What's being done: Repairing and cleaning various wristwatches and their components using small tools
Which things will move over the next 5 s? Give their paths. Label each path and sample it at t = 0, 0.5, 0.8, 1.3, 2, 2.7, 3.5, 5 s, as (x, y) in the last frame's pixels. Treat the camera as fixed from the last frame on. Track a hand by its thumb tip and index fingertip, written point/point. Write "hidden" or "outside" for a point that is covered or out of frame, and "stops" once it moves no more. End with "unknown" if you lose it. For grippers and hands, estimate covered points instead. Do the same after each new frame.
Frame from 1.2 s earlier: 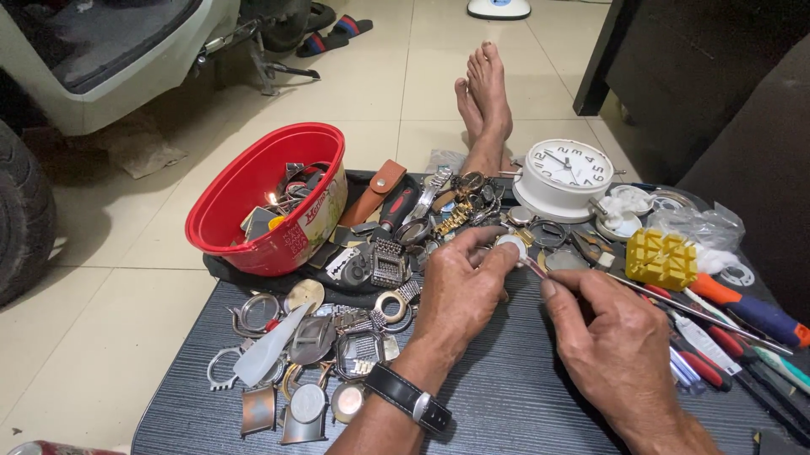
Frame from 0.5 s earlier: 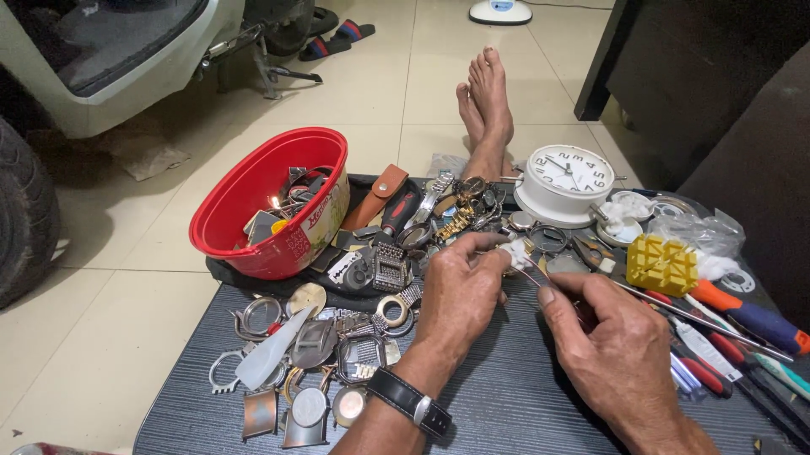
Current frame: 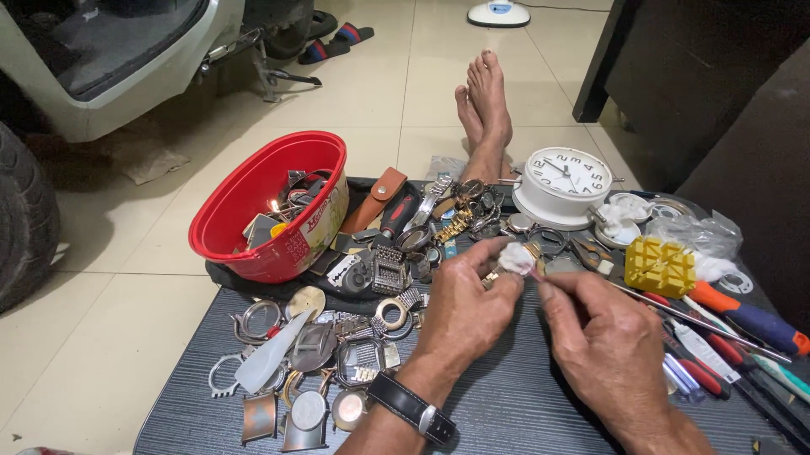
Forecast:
thin metal tweezers: (538, 276) (546, 271) (540, 267) (554, 268) (538, 277) (532, 278) (552, 265) (557, 265)
white cotton wad: (516, 258) (518, 252) (521, 252) (535, 249) hidden hidden (531, 247) (537, 246)
left hand: (510, 280)/(515, 246) (509, 276)/(501, 239) (513, 280)/(512, 246) (510, 267)/(499, 236) (503, 254)/(506, 243) (513, 261)/(516, 253) (502, 270)/(514, 245) (494, 265)/(504, 243)
right hand: (547, 296)/(545, 285) (562, 296)/(562, 287) (551, 287)/(550, 279) (567, 294)/(569, 285) (553, 303)/(558, 289) (544, 302)/(543, 288) (565, 288)/(564, 280) (570, 288)/(574, 279)

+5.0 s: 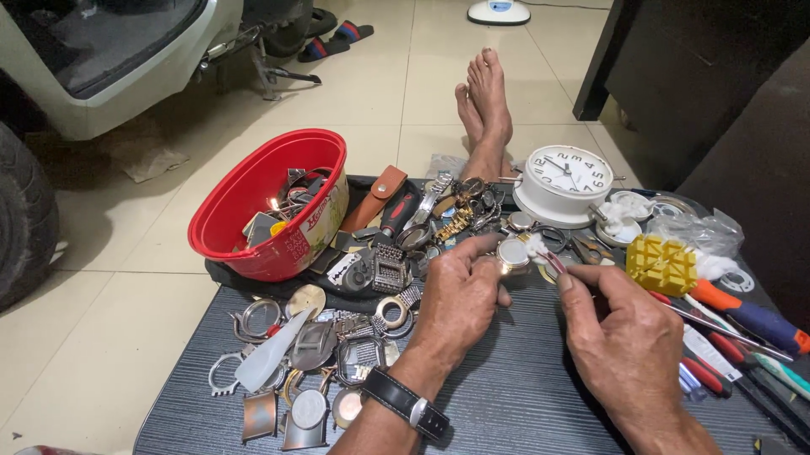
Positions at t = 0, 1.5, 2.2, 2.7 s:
gold and silver wristwatch: (513, 254) (520, 260) (526, 266) (504, 248)
right hand: (569, 287)/(573, 278) (566, 286)/(572, 278) (554, 284)/(555, 277) (573, 295)/(576, 287)

